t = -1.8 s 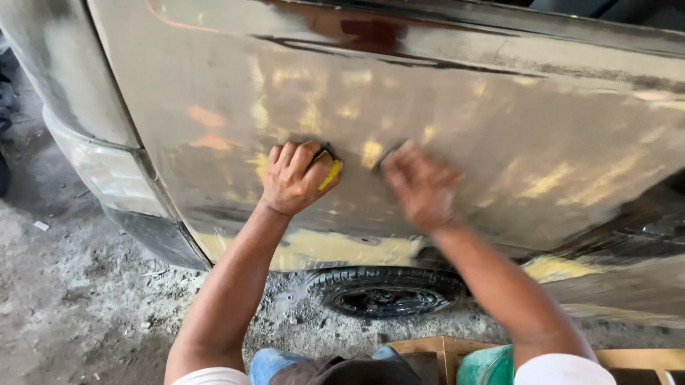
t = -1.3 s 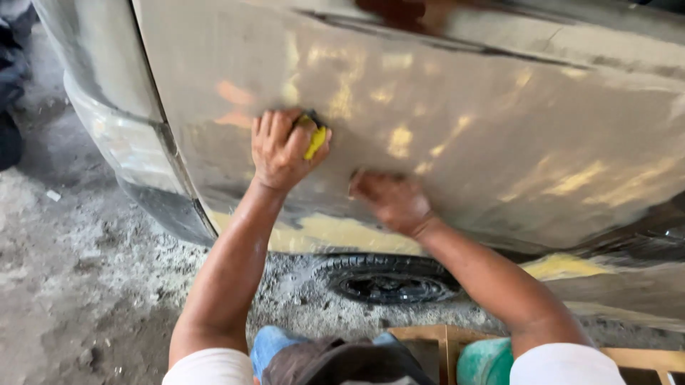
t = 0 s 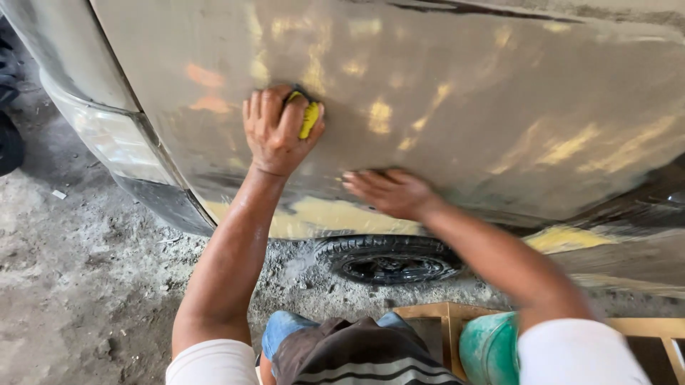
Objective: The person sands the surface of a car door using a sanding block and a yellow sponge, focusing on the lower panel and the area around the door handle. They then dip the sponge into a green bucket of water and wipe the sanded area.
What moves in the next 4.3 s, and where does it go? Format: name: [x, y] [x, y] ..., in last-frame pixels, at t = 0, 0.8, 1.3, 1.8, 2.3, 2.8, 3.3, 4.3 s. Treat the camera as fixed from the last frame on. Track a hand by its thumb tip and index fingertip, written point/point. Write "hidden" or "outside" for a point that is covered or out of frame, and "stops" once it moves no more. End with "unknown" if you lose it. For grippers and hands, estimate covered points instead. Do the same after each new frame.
yellow and grey sponge cloth: [306, 113] [506, 114] [524, 129] [522, 126] [513, 130] [507, 134] [493, 145] [454, 111]
black sanding block: [359, 178] [469, 212] [434, 207] [440, 199] [444, 200] [528, 207] [518, 202] [405, 175]
left hand: [318, 102]/[303, 98] [508, 107]/[516, 99] [520, 132]/[537, 119] [514, 132]/[531, 118] [508, 132]/[525, 115] [501, 135]/[516, 122] [494, 138]/[503, 130] [461, 111]/[460, 98]
right hand: [366, 192]/[342, 180] [471, 205]/[486, 214] [438, 199]/[441, 205] [445, 194]/[457, 204] [447, 191]/[459, 198] [526, 200]/[538, 208] [516, 192]/[535, 200] [423, 184]/[410, 171]

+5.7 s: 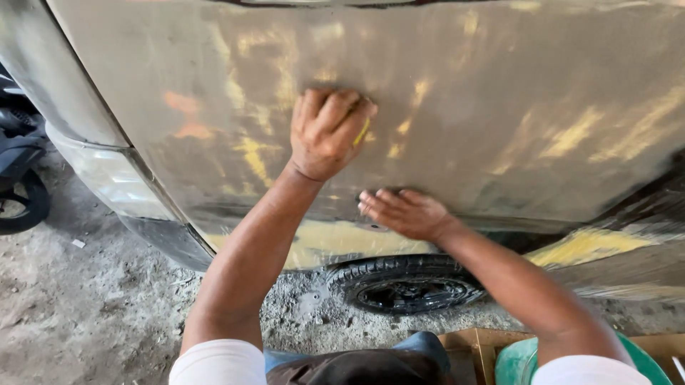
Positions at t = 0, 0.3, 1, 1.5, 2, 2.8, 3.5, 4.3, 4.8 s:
yellow and grey sponge cloth: [361, 130] [351, 136] [331, 149] [317, 158] [295, 175] [252, 167] [254, 166] [377, 139] [489, 125]
black sanding block: [372, 200] [492, 105] [536, 68] [383, 130] [378, 85] [365, 87] [341, 203] [464, 143] [487, 145]
left hand: [373, 107]/[368, 101] [407, 187]/[407, 188] [402, 168]/[399, 180] [332, 145]/[320, 143] [309, 165]/[297, 163] [266, 156]/[249, 151] [267, 153]/[253, 150] [389, 125]/[385, 121] [497, 106]/[497, 100]
right hand: [385, 208]/[368, 197] [473, 123]/[489, 98] [507, 93]/[526, 54] [401, 136]/[379, 134] [365, 105]/[369, 81] [334, 137]/[326, 117] [348, 193]/[336, 179] [449, 173]/[466, 144] [486, 160]/[493, 147]

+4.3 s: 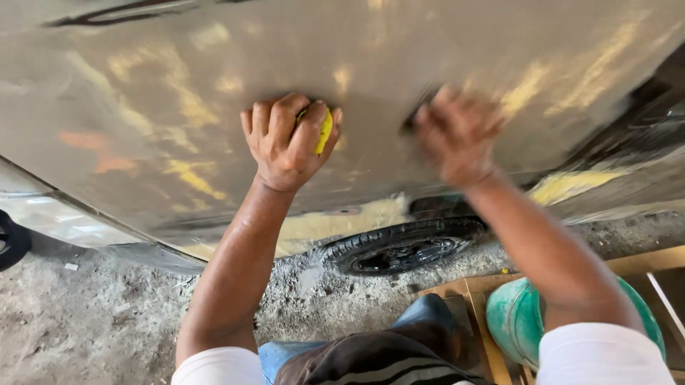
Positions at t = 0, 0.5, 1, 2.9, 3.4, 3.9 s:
yellow and grey sponge cloth: [320, 127] [438, 92] hidden [266, 126] [254, 136] [236, 138]
black sanding block: [422, 112] [454, 106] [552, 99] [352, 184] [333, 194] [319, 195]
left hand: [332, 109]/[323, 107] [444, 69]/[441, 63] [485, 157]/[481, 149] [283, 106]/[261, 105] [272, 116]/[249, 116] [251, 115]/[227, 114]
right hand: [412, 147]/[423, 114] [454, 122]/[460, 107] [530, 115]/[551, 94] [384, 150]/[353, 154] [339, 196]/[325, 182] [327, 190]/[310, 181]

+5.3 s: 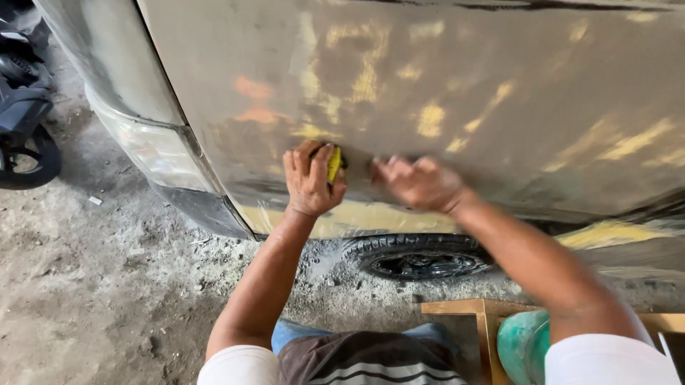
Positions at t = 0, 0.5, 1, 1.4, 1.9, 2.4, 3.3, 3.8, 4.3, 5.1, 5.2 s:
yellow and grey sponge cloth: [333, 164] [371, 169] [423, 166] [423, 188] [437, 204] [464, 232] [459, 244] [556, 179] outside outside outside
black sanding block: [382, 171] [511, 78] [557, 77] [469, 180] [477, 186] [461, 216] [471, 213] [455, 101] [391, 44] [582, 112] [523, 97]
left hand: [343, 165]/[330, 145] [375, 172]/[369, 155] [421, 171]/[426, 152] [424, 192]/[429, 174] [438, 192]/[439, 179] [451, 204]/[460, 198] [464, 244]/[474, 218] [449, 115]/[459, 91] [421, 57]/[414, 48] [527, 126]/[557, 110] [491, 116]/[515, 103]
right hand: [394, 170]/[382, 156] [474, 126]/[469, 102] [497, 133]/[500, 105] [469, 191]/[472, 180] [470, 202]/[498, 179] [447, 226]/[487, 190] [464, 227]/[459, 204] [557, 170]/[567, 163] [676, 55]/outside outside outside

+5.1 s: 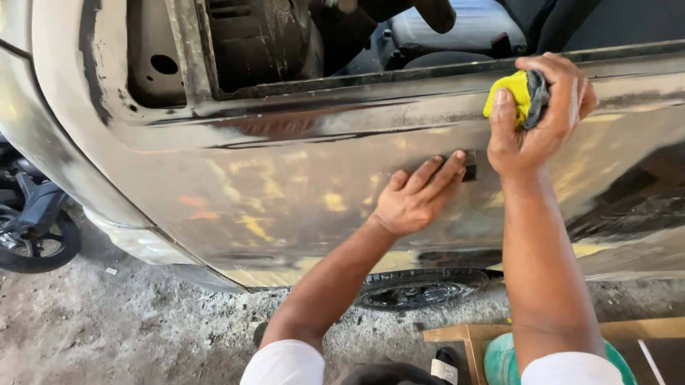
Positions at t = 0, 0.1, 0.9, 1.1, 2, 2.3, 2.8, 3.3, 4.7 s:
yellow and grey sponge cloth: [517, 99] [519, 98] [515, 100] [517, 98] [516, 98] [516, 102] [513, 102] outside [673, 194]
black sanding block: [463, 169] [411, 162] [273, 165] [449, 167] [335, 154] [369, 159] [444, 172] [524, 169] hidden
left hand: [422, 185]/[442, 169] [389, 181]/[405, 168] [325, 160]/[315, 150] [420, 181]/[427, 166] [359, 171]/[352, 157] [369, 173]/[369, 164] [419, 194]/[432, 174] [488, 186]/[506, 167] [599, 181]/[631, 159]
right hand: [498, 90]/[522, 65] [500, 91]/[523, 66] [498, 92]/[522, 65] [500, 90]/[523, 65] [502, 89]/[526, 64] [501, 94]/[524, 67] [503, 99]/[530, 70] outside outside

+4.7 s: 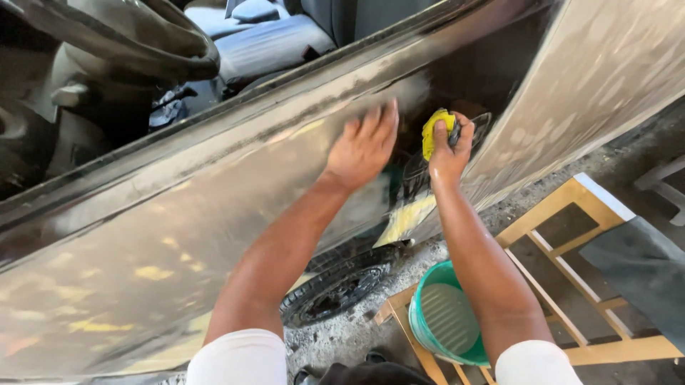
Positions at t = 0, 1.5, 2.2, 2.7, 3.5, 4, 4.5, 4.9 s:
yellow and grey sponge cloth: [441, 134] [444, 141] [431, 149] [416, 164] [412, 166] [400, 167] [328, 161] [229, 201]
black sanding block: hidden [402, 176] hidden hidden [340, 123] [301, 162] [247, 230] [220, 267]
left hand: [379, 150]/[388, 125] [395, 185]/[401, 165] [383, 158]/[392, 129] [376, 178]/[384, 153] [333, 164]/[341, 136] [290, 191]/[298, 172] [230, 244]/[238, 225] [214, 284]/[219, 270]
right hand: [441, 120]/[451, 114] [446, 130]/[456, 122] [431, 145]/[444, 134] [419, 161]/[428, 148] [412, 163]/[422, 151] [401, 159]/[416, 148] [330, 149]/[345, 135] [209, 200]/[234, 193]

